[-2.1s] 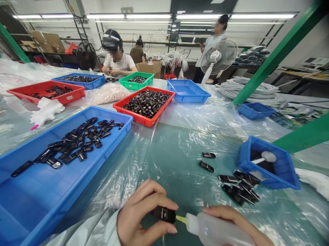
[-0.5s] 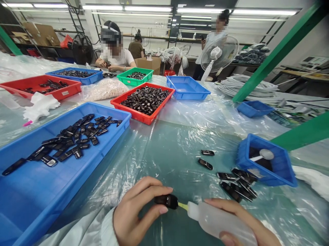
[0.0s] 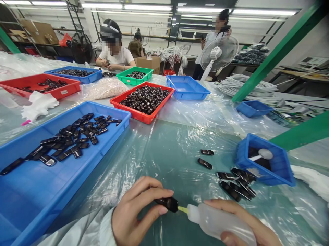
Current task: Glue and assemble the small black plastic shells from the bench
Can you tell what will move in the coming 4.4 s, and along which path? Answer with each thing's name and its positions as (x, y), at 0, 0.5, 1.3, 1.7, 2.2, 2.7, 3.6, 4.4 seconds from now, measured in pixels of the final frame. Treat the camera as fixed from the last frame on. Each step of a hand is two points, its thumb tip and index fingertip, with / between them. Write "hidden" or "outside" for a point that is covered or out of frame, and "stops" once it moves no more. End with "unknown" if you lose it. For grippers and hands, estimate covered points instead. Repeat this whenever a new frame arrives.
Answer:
translucent glue bottle with yellow nozzle: hidden (217, 201) (207, 187) (207, 187) (207, 187) (207, 187) (207, 187) (211, 189)
small black plastic shell: (168, 204) (159, 185) (159, 184) (162, 190) (166, 201) (167, 205) (174, 225) (95, 146)
left hand: (162, 203)/(173, 194) (154, 187)/(163, 179) (155, 189)/(162, 181) (158, 195)/(165, 187) (159, 203)/(171, 195) (160, 208)/(171, 200) (172, 242)/(182, 226) (203, 162)/(203, 154)

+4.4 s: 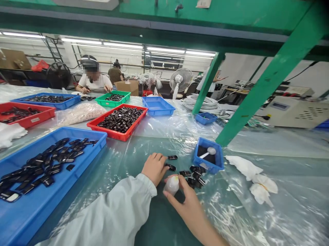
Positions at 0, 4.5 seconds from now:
small black plastic shell: (170, 167) (125, 209)
left hand: (168, 166)/(168, 159) (137, 220)/(139, 204)

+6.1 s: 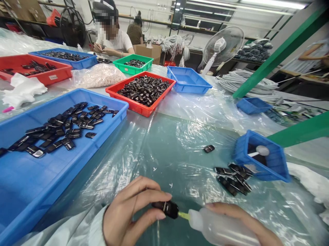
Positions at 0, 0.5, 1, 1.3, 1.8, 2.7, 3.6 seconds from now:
translucent glue bottle with yellow nozzle: hidden (204, 178) (203, 176) (203, 176) (203, 176) (203, 176) (261, 186)
small black plastic shell: (167, 208) (160, 196) (158, 191) (159, 195) (163, 204) outside (53, 170)
left hand: (159, 206)/(172, 199) (155, 196)/(165, 188) (155, 193)/(162, 184) (156, 194)/(164, 186) (160, 205)/(167, 195) (74, 148)/(65, 125) (219, 155)/(214, 150)

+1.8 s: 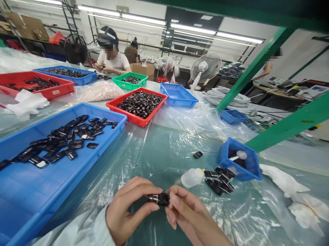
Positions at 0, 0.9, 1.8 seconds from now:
translucent glue bottle with yellow nozzle: (192, 178) (192, 178) (233, 180)
small black plastic shell: (159, 199) (46, 140) (78, 168)
left hand: (157, 202)/(163, 193) (84, 155)/(81, 135) (206, 160)/(202, 156)

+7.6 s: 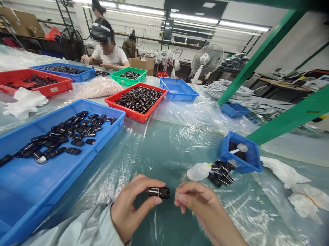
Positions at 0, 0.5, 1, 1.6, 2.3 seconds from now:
translucent glue bottle with yellow nozzle: (198, 172) (198, 172) (198, 172) (220, 170) (243, 174)
small black plastic shell: (159, 193) (164, 203) (98, 142) hidden hidden
left hand: (158, 194)/(165, 186) (164, 205)/(170, 196) (110, 157)/(106, 135) (178, 166)/(183, 162) (194, 183)/(189, 180)
right hand: (177, 192)/(176, 195) (177, 201)/(173, 198) (206, 205)/(208, 192) (210, 166)/(207, 161) (234, 166)/(223, 159)

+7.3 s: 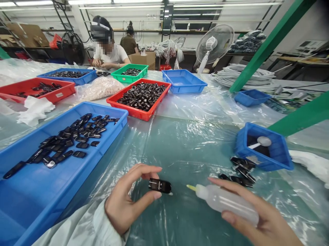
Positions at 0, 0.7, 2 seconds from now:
translucent glue bottle with yellow nozzle: (226, 202) (214, 176) (214, 176)
small black plastic shell: (160, 186) (161, 191) (167, 210)
left hand: (159, 189)/(163, 171) (159, 195)/(163, 174) (169, 223)/(171, 179)

